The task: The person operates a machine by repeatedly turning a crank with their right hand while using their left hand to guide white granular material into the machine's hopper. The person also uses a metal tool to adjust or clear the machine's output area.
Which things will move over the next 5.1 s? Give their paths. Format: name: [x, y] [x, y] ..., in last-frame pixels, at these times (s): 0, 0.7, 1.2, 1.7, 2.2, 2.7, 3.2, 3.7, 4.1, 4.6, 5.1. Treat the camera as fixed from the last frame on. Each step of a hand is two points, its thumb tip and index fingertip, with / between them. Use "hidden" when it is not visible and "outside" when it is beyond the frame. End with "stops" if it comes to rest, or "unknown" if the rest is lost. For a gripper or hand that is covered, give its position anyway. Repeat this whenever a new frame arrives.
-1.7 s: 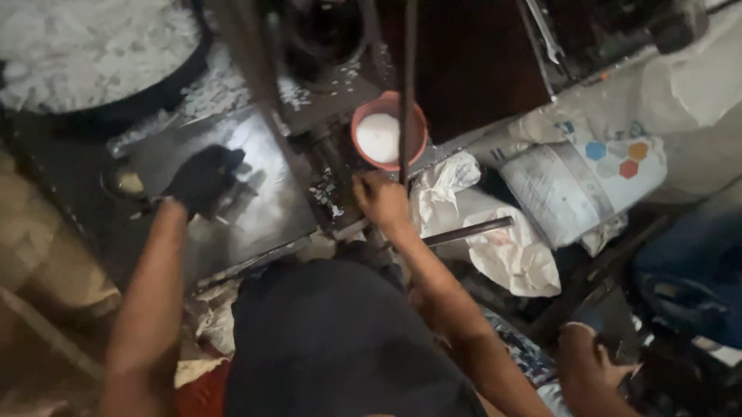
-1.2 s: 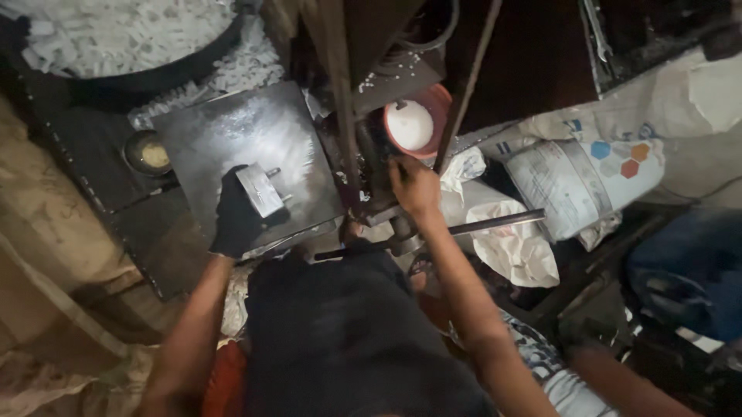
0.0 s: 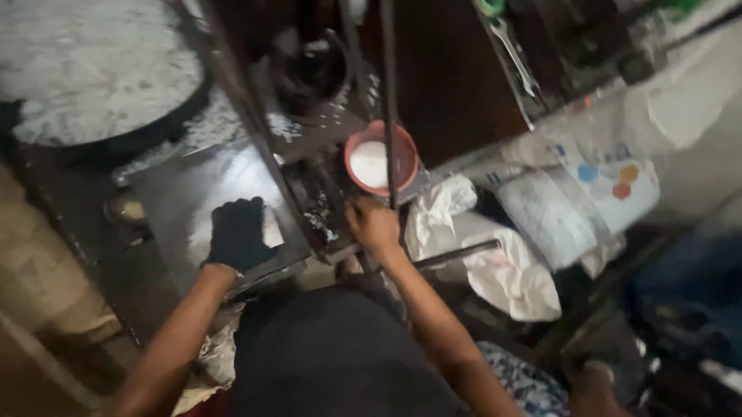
steel mold block with guide pins: [262, 228] [259, 233] [213, 243] [217, 241] [211, 246] [207, 237] [201, 241] [212, 236] stops
white molded plastic piece: hidden hidden hidden [238, 244] [252, 247] [160, 148] hidden hidden hidden hidden hidden
left hand: [276, 244]/[259, 202] [262, 252]/[257, 210] [192, 225]/[192, 216] [196, 230]/[192, 223] [169, 246]/[174, 237] [216, 270]/[164, 241] [213, 253]/[193, 243] [276, 252]/[274, 244] [289, 168]/[281, 161] [259, 247]/[245, 234] [197, 248]/[188, 233]
right hand: [348, 205]/[350, 200] [345, 210]/[348, 204] [238, 250]/[239, 247] [250, 248]/[250, 249] [269, 254]/[264, 259] [166, 150]/[161, 138] [208, 221]/[194, 218] [296, 249]/[298, 247] [345, 208]/[348, 205] [296, 260]/[288, 250] [235, 239]/[253, 214]

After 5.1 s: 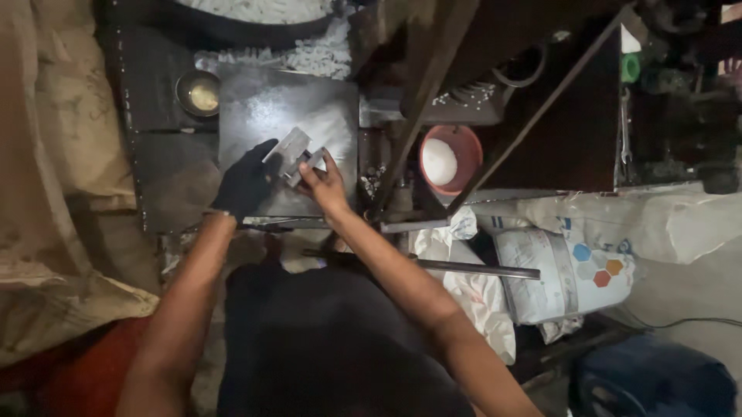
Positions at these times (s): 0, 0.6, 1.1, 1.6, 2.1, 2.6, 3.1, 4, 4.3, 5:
steel mold block with guide pins: [289, 152] [320, 126] [364, 91] [374, 103] [384, 114] stops
flat steel mold plate: [311, 166] [328, 136] [365, 102] hidden hidden hidden hidden hidden hidden hidden
steel T-bar crank handle: [400, 262] [400, 262] [400, 262] [400, 262] [391, 256] [369, 248] [383, 262] [405, 256] stops
left hand: [277, 159]/[270, 141] [319, 152]/[304, 113] [369, 106]/[350, 82] [379, 107]/[374, 97] [298, 175]/[303, 171] [296, 253]/[298, 237] [316, 275]/[313, 261] [383, 190]/[379, 175] [404, 184]/[410, 173] [395, 172]/[398, 175]
right hand: [305, 167]/[321, 151] [411, 181]/[414, 176] [417, 172]/[420, 171] [415, 168]/[416, 174] [448, 260]/[456, 253] [386, 248]/[387, 238] [539, 231]/[529, 234] [525, 209]/[525, 211] outside outside

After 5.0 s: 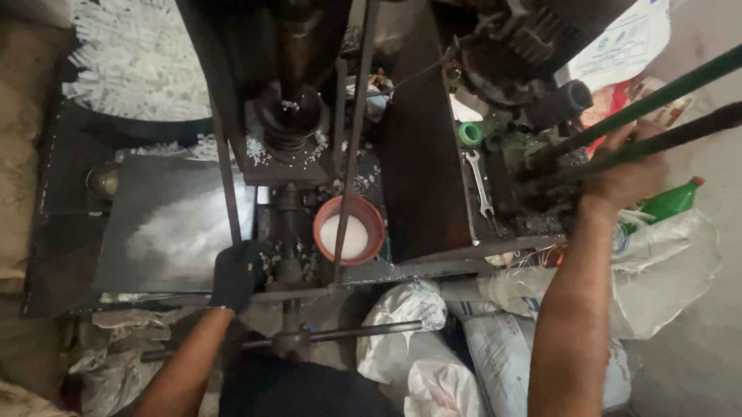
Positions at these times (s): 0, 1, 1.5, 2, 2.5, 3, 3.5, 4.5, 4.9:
steel T-bar crank handle: [291, 341] [291, 341] [291, 341] [291, 341] [291, 341] [306, 343] [313, 339] [315, 343] [309, 339]
black-handled control lever: [620, 180] [629, 181] [636, 180] [630, 170] [639, 220] [649, 199] hidden hidden hidden
left hand: [256, 247]/[266, 251] [256, 244]/[257, 266] [261, 245]/[263, 264] [258, 246]/[266, 251] [250, 278]/[249, 268] [215, 356]/[207, 353] [219, 354]/[213, 351] [175, 266]/[184, 265] [211, 236]/[214, 228]
right hand: [628, 124]/[627, 130] [637, 128]/[629, 144] [635, 127]/[622, 146] [592, 144]/[608, 164] [653, 211]/[642, 224] [476, 291]/[490, 283] [448, 303]/[437, 314] [186, 341]/[205, 340] [296, 234]/[299, 234]

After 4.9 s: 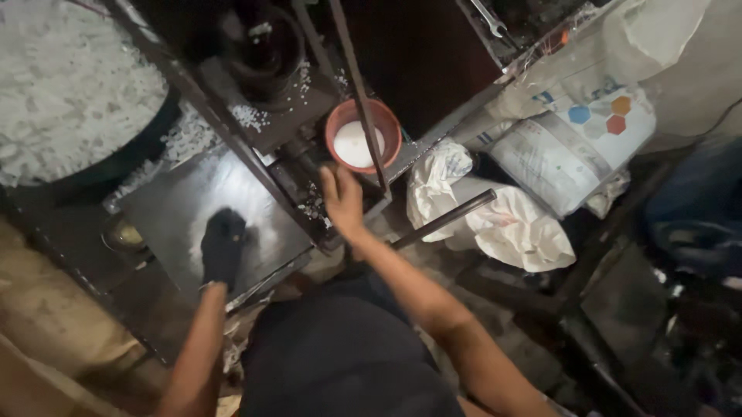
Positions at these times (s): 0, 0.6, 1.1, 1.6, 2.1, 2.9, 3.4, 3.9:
steel mold block with guide pins: [268, 160] [236, 173] [211, 184] [199, 231] [199, 231] [199, 231] [210, 225] [210, 244]
flat steel mold plate: hidden hidden [222, 189] [203, 246] [214, 245] [248, 160] hidden hidden
left hand: [239, 223]/[235, 214] [262, 157]/[240, 141] [221, 198]/[188, 183] [178, 281]/[182, 273] [208, 295]/[204, 277] [252, 169]/[242, 156] [225, 175]/[222, 175] [235, 255]/[199, 227]
right hand: [324, 172]/[325, 170] [304, 136]/[303, 132] [314, 139]/[310, 132] [227, 268]/[226, 222] [210, 269]/[221, 211] [323, 185]/[324, 181] stops

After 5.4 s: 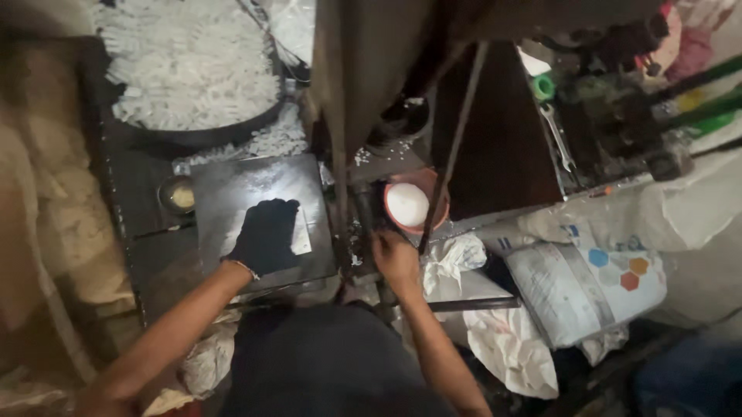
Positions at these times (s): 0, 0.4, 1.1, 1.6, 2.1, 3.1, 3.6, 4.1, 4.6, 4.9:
steel mold block with guide pins: [294, 232] [297, 238] [285, 242] [267, 234] [270, 238] [266, 235] [251, 238] [254, 241] [262, 235] [262, 235]
white molded plastic piece: hidden hidden hidden hidden [278, 248] [278, 200] hidden hidden hidden hidden
left hand: [299, 250]/[297, 206] [299, 254]/[300, 211] [272, 273]/[279, 216] [252, 214]/[256, 212] [256, 221]/[254, 214] [234, 252]/[225, 234] [256, 261]/[224, 230] [257, 257]/[243, 244] [323, 246]/[319, 234] [336, 185]/[327, 176]
right hand: [375, 235]/[378, 231] [375, 236]/[377, 232] [375, 242]/[378, 235] [277, 243]/[278, 244] [286, 253]/[284, 253] [293, 212]/[288, 214] [267, 233]/[242, 206] [255, 230]/[245, 223] [381, 233]/[384, 229] [388, 235]/[391, 229]

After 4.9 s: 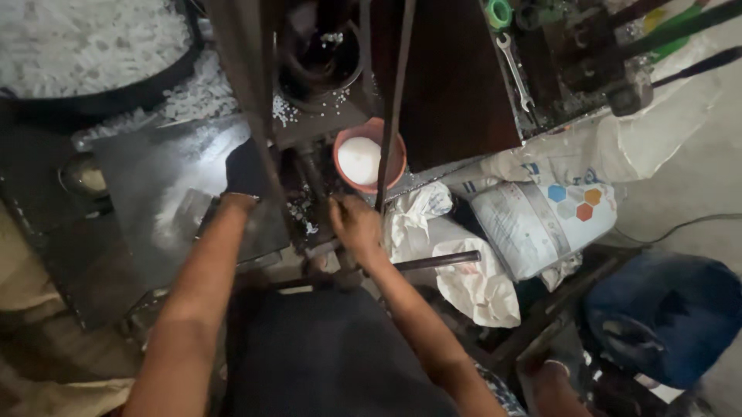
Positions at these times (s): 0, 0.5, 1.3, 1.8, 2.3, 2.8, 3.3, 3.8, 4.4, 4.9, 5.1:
steel mold block with guide pins: [194, 214] [194, 214] [206, 209] [229, 170] [258, 130] [257, 122] [259, 135] [261, 147] [261, 147] hidden hidden
flat steel mold plate: hidden [235, 211] [216, 217] [234, 179] [259, 140] [256, 131] hidden hidden hidden hidden hidden
left hand: [274, 150]/[264, 141] [241, 232]/[226, 218] [203, 240]/[176, 207] [233, 204]/[208, 168] [255, 149]/[239, 113] [253, 143]/[241, 126] [268, 139]/[265, 129] [203, 262]/[213, 256] [288, 308]/[279, 299] [281, 310]/[275, 299] [279, 305]/[275, 288]
right hand: [332, 202]/[334, 195] [285, 247]/[280, 241] [220, 231]/[235, 200] [325, 206]/[328, 200] [325, 195]/[330, 197] [325, 191]/[331, 194] [325, 192]/[331, 196] [381, 255]/[386, 249] [428, 236]/[409, 240] [457, 203]/[458, 214] [446, 200]/[457, 210]

